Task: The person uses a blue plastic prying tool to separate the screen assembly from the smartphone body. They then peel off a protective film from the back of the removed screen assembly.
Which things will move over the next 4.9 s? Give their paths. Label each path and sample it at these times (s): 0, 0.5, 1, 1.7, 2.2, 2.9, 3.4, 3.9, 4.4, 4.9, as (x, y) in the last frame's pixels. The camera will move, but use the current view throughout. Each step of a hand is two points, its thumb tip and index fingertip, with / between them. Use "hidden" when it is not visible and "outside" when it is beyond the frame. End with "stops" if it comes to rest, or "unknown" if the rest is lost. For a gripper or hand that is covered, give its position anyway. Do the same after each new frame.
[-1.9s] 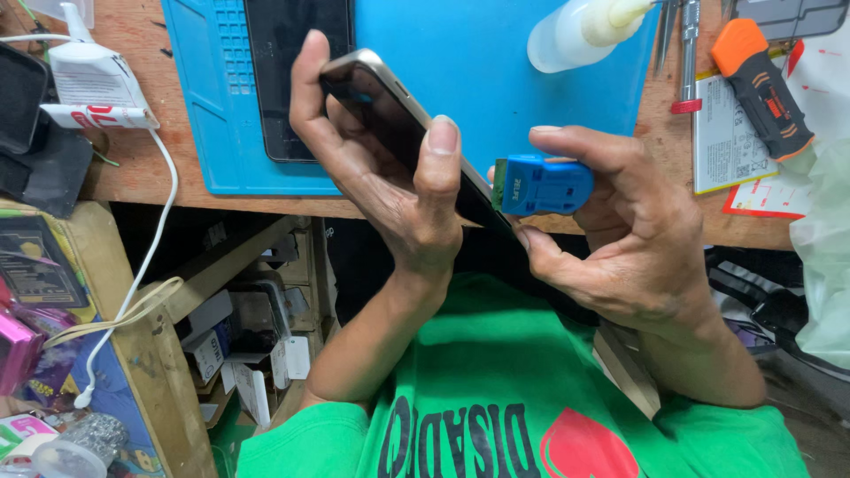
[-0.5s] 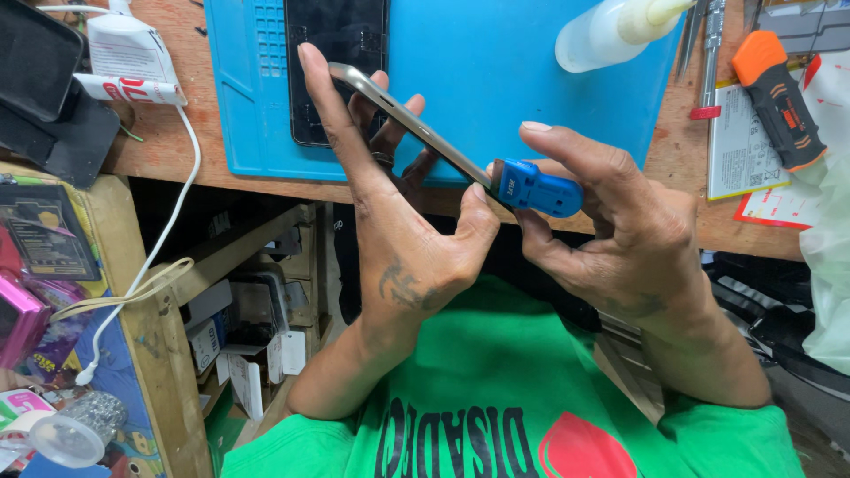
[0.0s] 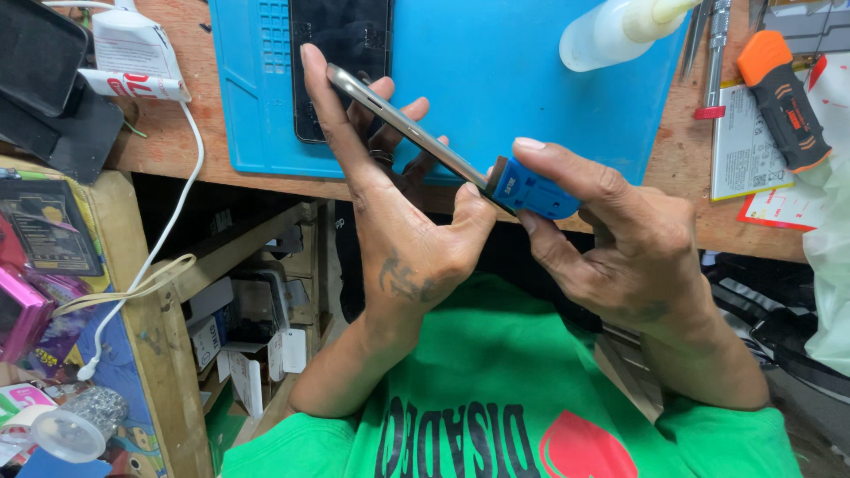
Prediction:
blue plastic prying tool: (534, 190) (587, 234) (547, 240) (545, 225) (543, 220) (568, 249) (544, 254) (542, 252) stops
silver smartphone body: (418, 137) (424, 145) (414, 151) (407, 153) (407, 149) (417, 153) (410, 155) stops
left hand: (477, 193)/(308, 83) (470, 196)/(307, 94) (471, 197)/(302, 106) (464, 208)/(294, 110) (467, 202)/(300, 112) (453, 199)/(307, 100) (456, 195)/(305, 110) stops
right hand: (527, 216)/(539, 153) (565, 229)/(596, 215) (525, 233)/(554, 223) (524, 225)/(542, 218) (524, 226)/(538, 216) (556, 250)/(589, 236) (537, 252)/(568, 248) (535, 248)/(560, 247) (533, 245)/(560, 242) (531, 246)/(562, 240)

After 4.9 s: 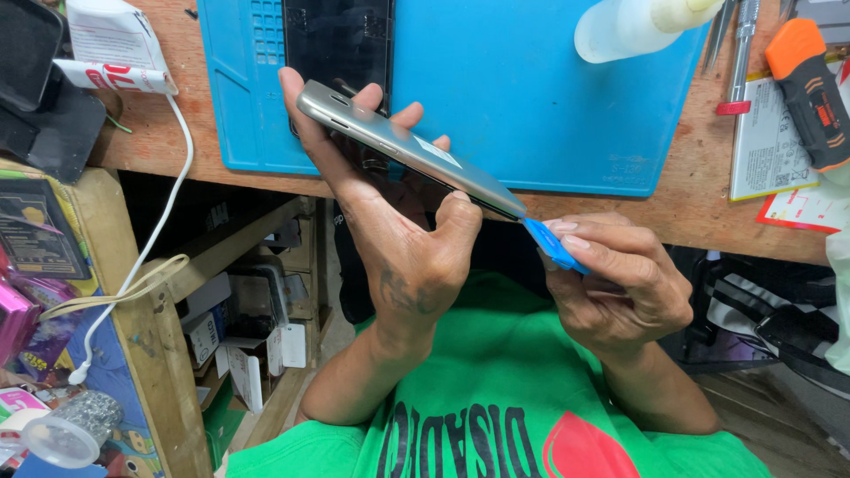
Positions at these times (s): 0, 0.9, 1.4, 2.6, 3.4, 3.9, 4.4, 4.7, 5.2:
left hand: (457, 194)/(294, 101) (451, 195)/(293, 100) (453, 198)/(295, 104) (454, 195)/(292, 100) (449, 195)/(293, 100) (442, 204)/(293, 92) (444, 211)/(295, 88) (442, 210)/(290, 82) (451, 198)/(292, 92)

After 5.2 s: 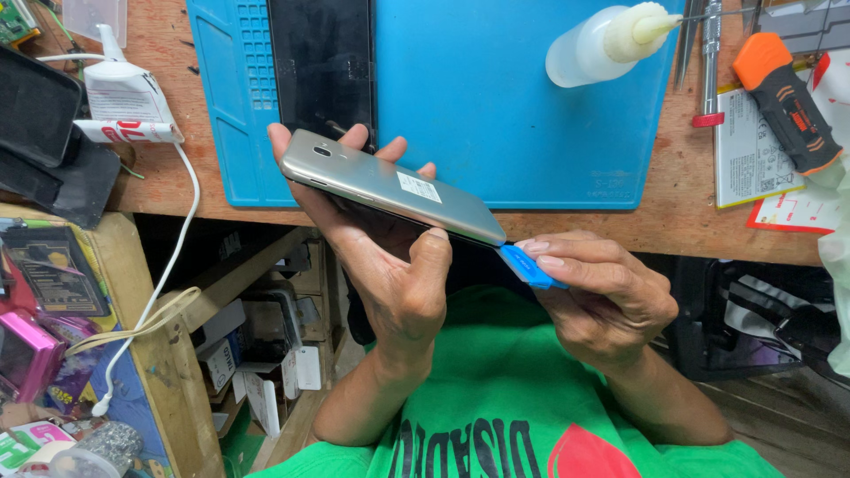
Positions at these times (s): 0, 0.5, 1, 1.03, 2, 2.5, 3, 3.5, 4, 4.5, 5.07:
blue plastic prying tool: (527, 267) (524, 267) (584, 247) (595, 237) (588, 157) (571, 156) stops
silver smartphone body: (393, 187) (392, 186) (392, 186) (391, 186) (433, 187) (480, 189) (503, 173) (501, 172) (508, 215) (517, 208) (518, 206)
black phone screen assembly: hidden hidden hidden hidden hidden hidden (503, 173) (504, 172) (519, 215) (524, 210) (527, 208)
left hand: (429, 231)/(277, 145) (431, 232)/(277, 145) (423, 238)/(277, 140) (423, 240)/(278, 140) (452, 239)/(342, 114) (502, 237)/(381, 83) (499, 255)/(448, 60) (472, 260)/(467, 63) (485, 266)/(591, 139) (502, 261)/(574, 159) (507, 260)/(581, 154)
right hand: (526, 275)/(548, 263) (524, 275)/(545, 264) (570, 250)/(603, 235) (577, 241)/(614, 223) (581, 176)/(624, 138) (570, 254)/(600, 201) (547, 210)/(589, 80) (565, 172)/(582, 117) (599, 255)/(588, 137) (606, 232)/(593, 148) (611, 196)/(597, 157)

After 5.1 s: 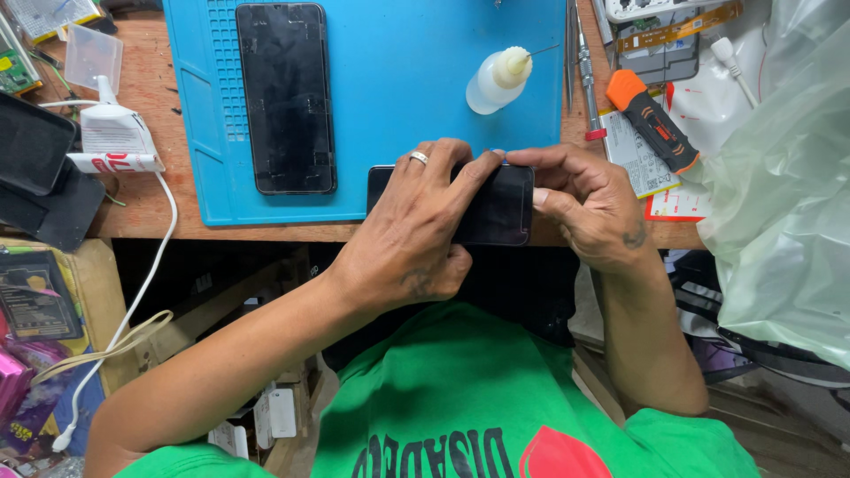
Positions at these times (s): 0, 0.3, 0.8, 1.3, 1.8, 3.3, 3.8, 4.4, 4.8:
silver smartphone body: (454, 204) (453, 200) (456, 203) (452, 206) (452, 210) (460, 242) (457, 242) (454, 237) (451, 234)
black phone screen assembly: (462, 206) (461, 202) (460, 205) (457, 208) (457, 212) (456, 237) (457, 240) (454, 236) (451, 232)
left hand: (448, 250)/(491, 151) (452, 242)/(492, 149) (462, 247)/(476, 140) (442, 253)/(477, 161) (439, 253)/(478, 165) (468, 305)/(478, 196) (464, 307)/(465, 193) (460, 297)/(461, 191) (450, 293)/(465, 185)
right hand: (534, 193)/(517, 162) (532, 180)/(515, 156) (534, 187)/(519, 162) (537, 196)/(522, 171) (536, 204)/(520, 176) (538, 200)/(510, 184) stops

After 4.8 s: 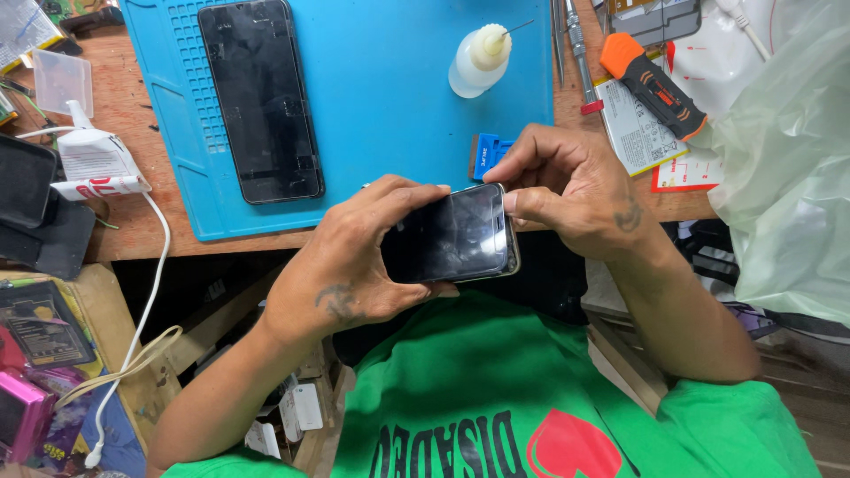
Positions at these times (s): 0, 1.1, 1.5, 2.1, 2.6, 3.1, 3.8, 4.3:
silver smartphone body: (438, 239) (434, 234) (439, 226) (445, 236) (438, 216) (424, 201) (443, 212) (437, 278)
black phone screen assembly: (438, 236) (429, 229) (426, 211) (426, 214) (433, 210) (426, 199) (447, 214) (445, 288)
left hand: (440, 301)/(446, 189) (449, 298)/(441, 182) (449, 273)/(428, 174) (444, 266)/(434, 189) (448, 267)/(416, 182) (429, 250)/(380, 166) (442, 261)/(409, 194) (366, 286)/(454, 245)
right hand: (509, 197)/(498, 181) (508, 208)/(497, 172) (497, 234)/(459, 139) (506, 215)/(465, 138) (497, 231)/(469, 141) (491, 210)/(504, 176) (522, 184)/(519, 176) (510, 233)/(509, 225)

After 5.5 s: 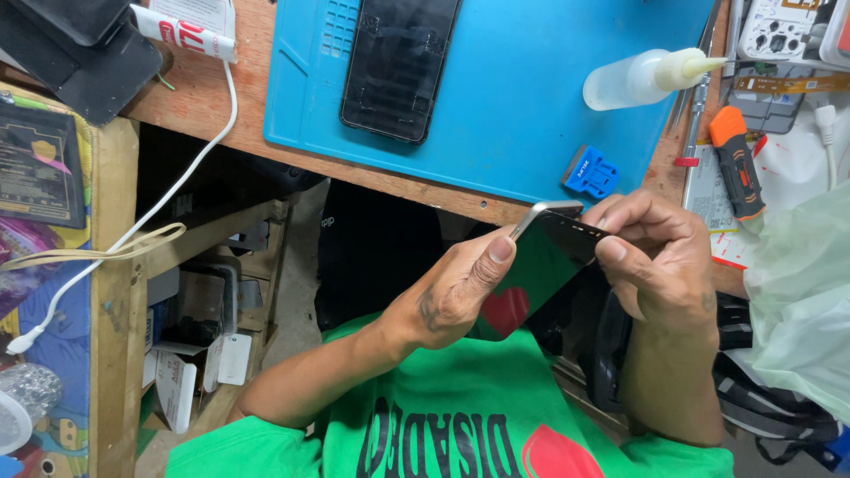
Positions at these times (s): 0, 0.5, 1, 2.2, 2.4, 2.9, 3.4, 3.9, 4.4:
silver smartphone body: (529, 259) (532, 246) (529, 244) (536, 170) (543, 166) (558, 178) (552, 176) (546, 187) (571, 182)
black phone screen assembly: (538, 270) (540, 272) (545, 271) (553, 183) (562, 173) (578, 171) (580, 160) (583, 164) (570, 152)
left hand: (506, 241)/(545, 227) (511, 242)/(548, 225) (499, 226)/(549, 240) (570, 133)/(534, 158) (560, 238)/(549, 120) (505, 218)/(552, 121) (509, 216)/(577, 112) (512, 217)/(577, 105) (514, 213)/(569, 112)
right hand: (612, 248)/(610, 234) (580, 248)/(579, 230) (581, 246)/(581, 230) (628, 183)/(638, 171) (623, 181)/(654, 149) (643, 189)/(686, 149) (574, 228)/(646, 154) (563, 215)/(623, 155) (567, 219)/(628, 152)

